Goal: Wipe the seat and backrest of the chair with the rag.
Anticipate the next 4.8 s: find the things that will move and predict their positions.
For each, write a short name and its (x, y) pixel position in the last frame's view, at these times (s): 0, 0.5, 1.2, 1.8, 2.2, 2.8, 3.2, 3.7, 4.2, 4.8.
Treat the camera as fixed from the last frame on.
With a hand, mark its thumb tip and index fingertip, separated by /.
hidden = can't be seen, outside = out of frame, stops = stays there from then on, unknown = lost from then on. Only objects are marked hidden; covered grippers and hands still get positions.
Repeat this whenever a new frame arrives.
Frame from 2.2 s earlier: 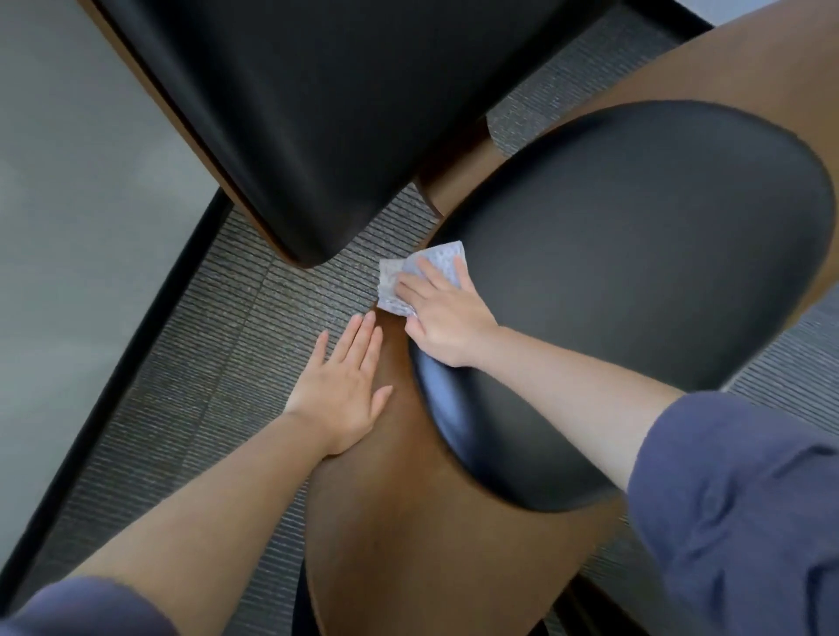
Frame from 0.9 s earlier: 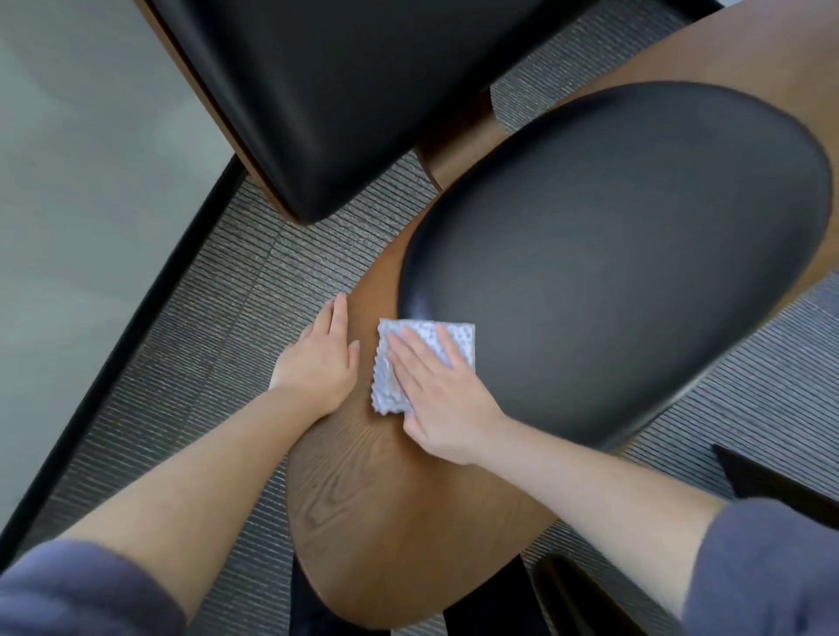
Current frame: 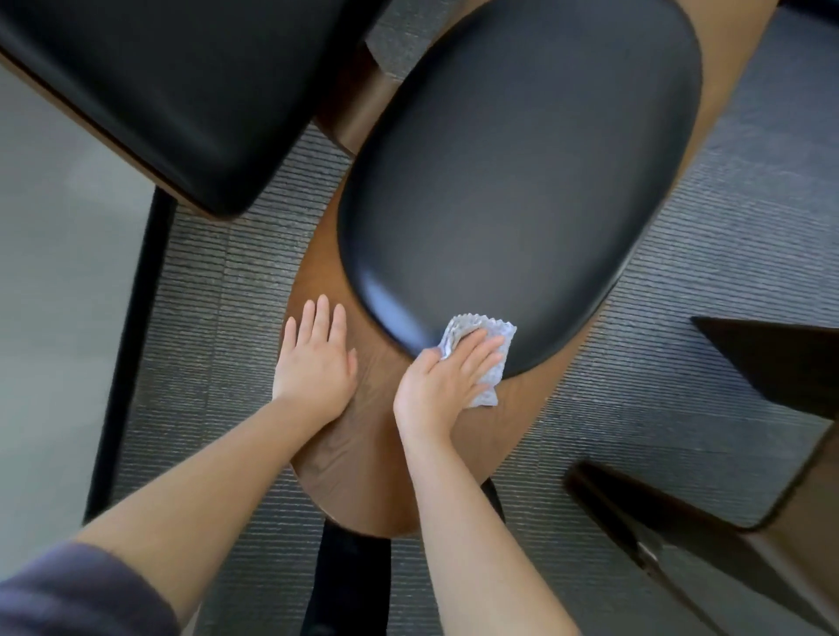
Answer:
light blue patterned rag: (477, 355) (560, 324) (613, 262) (532, 279) (455, 351) (387, 291) (392, 283) (356, 211) (371, 176) (377, 193)
left hand: (351, 343)/(334, 301) (353, 345)/(346, 294) (380, 343)/(354, 293) (385, 345)/(355, 292) (379, 342)/(354, 292) (350, 332)/(316, 297) (348, 332)/(312, 296) (346, 292)/(311, 259) stops
right hand: (444, 355)/(484, 333) (534, 322)/(574, 308) (598, 267)/(634, 247) (509, 306)/(504, 259) (461, 386)/(416, 358) (375, 330)/(353, 297) (377, 319)/(355, 288) (339, 237)/(332, 215) (352, 200)/(344, 178) (364, 220)/(343, 196)

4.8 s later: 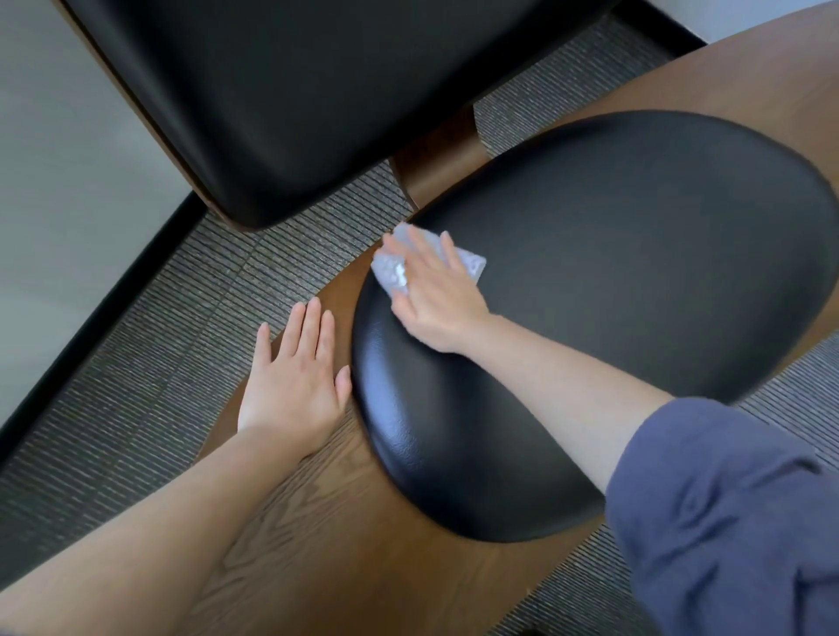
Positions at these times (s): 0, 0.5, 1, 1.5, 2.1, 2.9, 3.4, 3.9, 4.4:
light blue patterned rag: (425, 261) (466, 270) (549, 288) (566, 317) (577, 376) (638, 419) (690, 390) (665, 423) (761, 336)
left hand: (345, 356)/(324, 306) (347, 359)/(324, 306) (348, 359)/(325, 305) (346, 358)/(324, 306) (346, 358)/(324, 306) (451, 352)/(431, 299) (482, 366)/(462, 314) (481, 366)/(462, 313) (483, 356)/(450, 303)
right hand: (399, 285)/(389, 249) (437, 289)/(433, 249) (513, 299)/(522, 253) (529, 328)/(532, 285) (547, 393)/(542, 344) (600, 422)/(616, 371) (654, 405)/(665, 350) (655, 408)/(691, 429) (731, 322)/(801, 314)

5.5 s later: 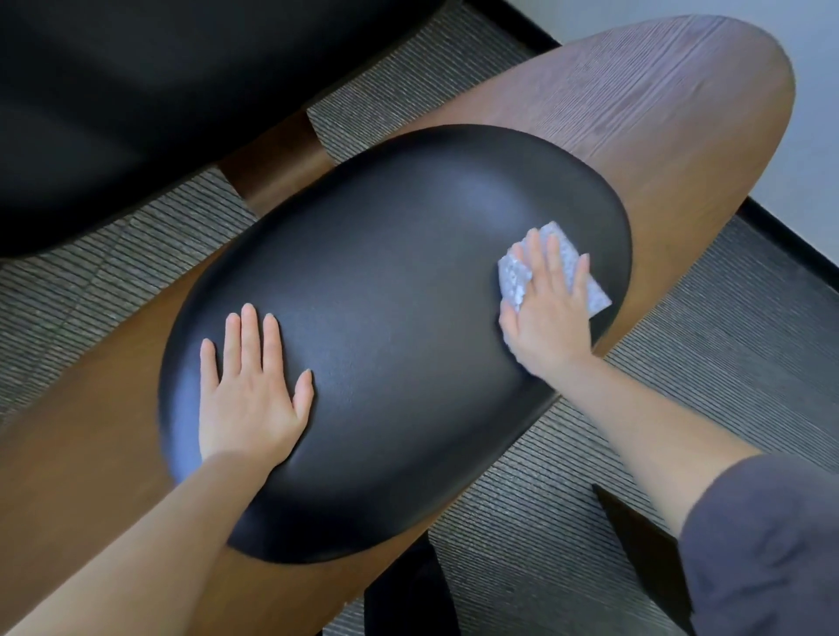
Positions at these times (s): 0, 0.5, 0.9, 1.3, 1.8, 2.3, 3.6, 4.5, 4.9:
light blue patterned rag: (551, 274) (573, 228) (462, 294) (454, 271) (486, 237) (430, 206) (273, 226) (342, 193) (436, 157)
right hand: (510, 302)/(521, 251) (533, 248)/(556, 198) (441, 330)/(437, 282) (422, 298)/(433, 246) (445, 260)/(463, 211) (399, 230)/(412, 182) (251, 250)/(262, 239) (320, 222)/(315, 192) (400, 168)/(424, 142)

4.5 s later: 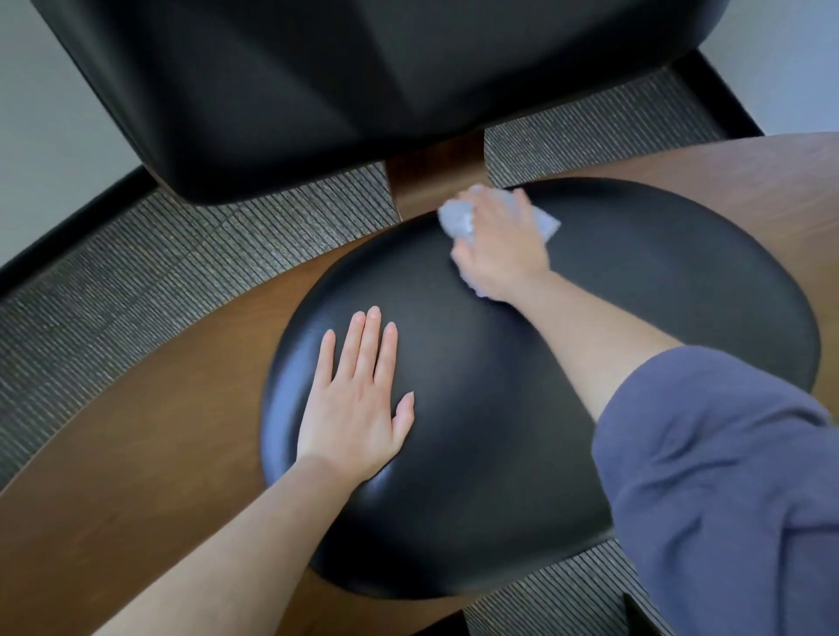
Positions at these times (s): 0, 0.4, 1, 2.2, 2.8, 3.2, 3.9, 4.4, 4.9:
light blue patterned rag: (496, 220) (606, 211) (674, 229) (499, 206) (678, 229) (547, 249) (621, 265) (759, 275) (560, 316)
left hand: (406, 390)/(382, 327) (405, 391)/(380, 329) (416, 385)/(392, 320) (476, 359)/(418, 285) stops
right hand: (465, 243)/(466, 210) (565, 212)/(595, 191) (627, 240)/(653, 200) (470, 219)/(480, 222) (627, 227)/(667, 202) (525, 281)/(520, 232) (564, 298)/(588, 242) (699, 283)/(741, 251) (525, 351)/(521, 301)

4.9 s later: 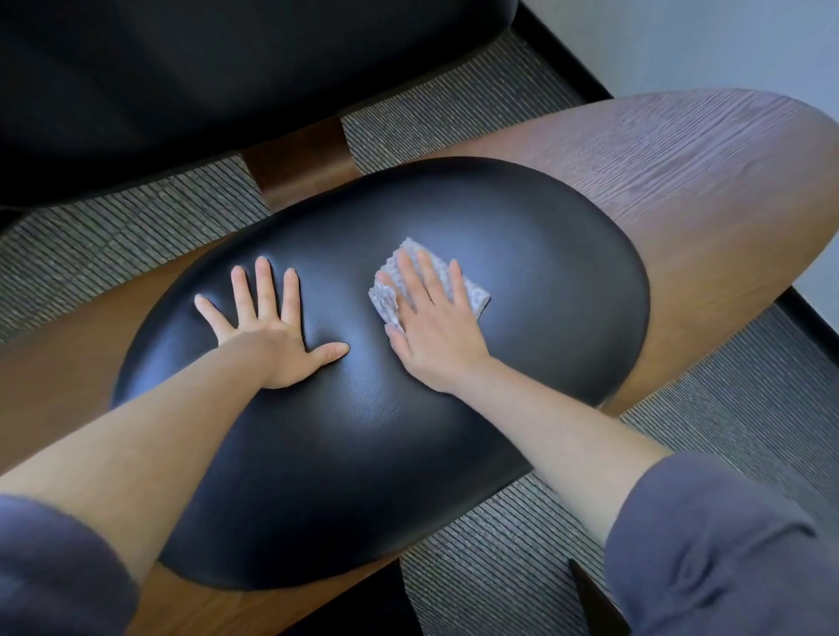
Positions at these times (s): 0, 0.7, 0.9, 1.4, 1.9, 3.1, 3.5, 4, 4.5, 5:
light blue patterned rag: (425, 286) (530, 273) (559, 228) (624, 276) (623, 340) (518, 301) (551, 283) (554, 239) (486, 151) (473, 150)
left hand: (349, 338)/(287, 271) (396, 336)/(364, 249) (460, 347)/(435, 245) (460, 351)/(434, 251) (459, 353)/(433, 252) (427, 372)/(427, 259) (390, 384)/(409, 272) (415, 367)/(413, 264) (477, 289)/(414, 204) (482, 290)/(418, 202)
right hand: (392, 322)/(390, 277) (497, 306)/(493, 263) (522, 254)/(528, 213) (584, 279)/(612, 249) (576, 340)/(640, 303) (477, 326)/(494, 273) (517, 314)/(522, 264) (524, 272)/(520, 222) (474, 165)/(460, 149) (459, 158)/(445, 139)

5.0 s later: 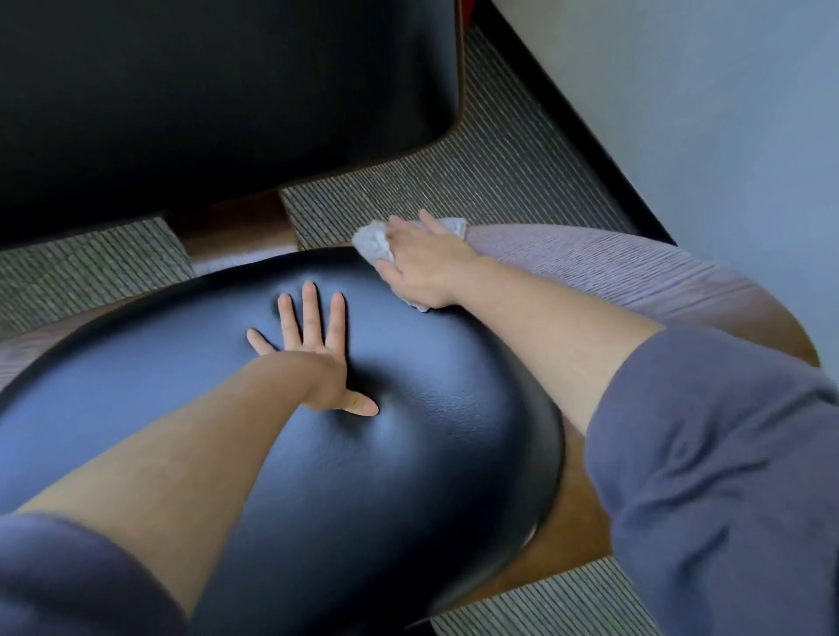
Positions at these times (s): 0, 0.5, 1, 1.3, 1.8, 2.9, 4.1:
light blue patterned rag: (406, 248) (502, 245) (706, 289) (645, 294) (435, 236) (569, 557) (745, 465)
left hand: (381, 408)/(333, 296) (374, 407)/(329, 297) (413, 437)/(367, 318) (405, 441)/(363, 321) (408, 439)/(361, 323) (435, 495)/(377, 369) (458, 500)/(392, 376)
right hand: (382, 259)/(382, 229) (470, 283)/(455, 232) (659, 341)/(648, 274) (603, 347)/(594, 282) (418, 260)/(406, 229) (535, 602)/(537, 517) (680, 489)/(704, 412)

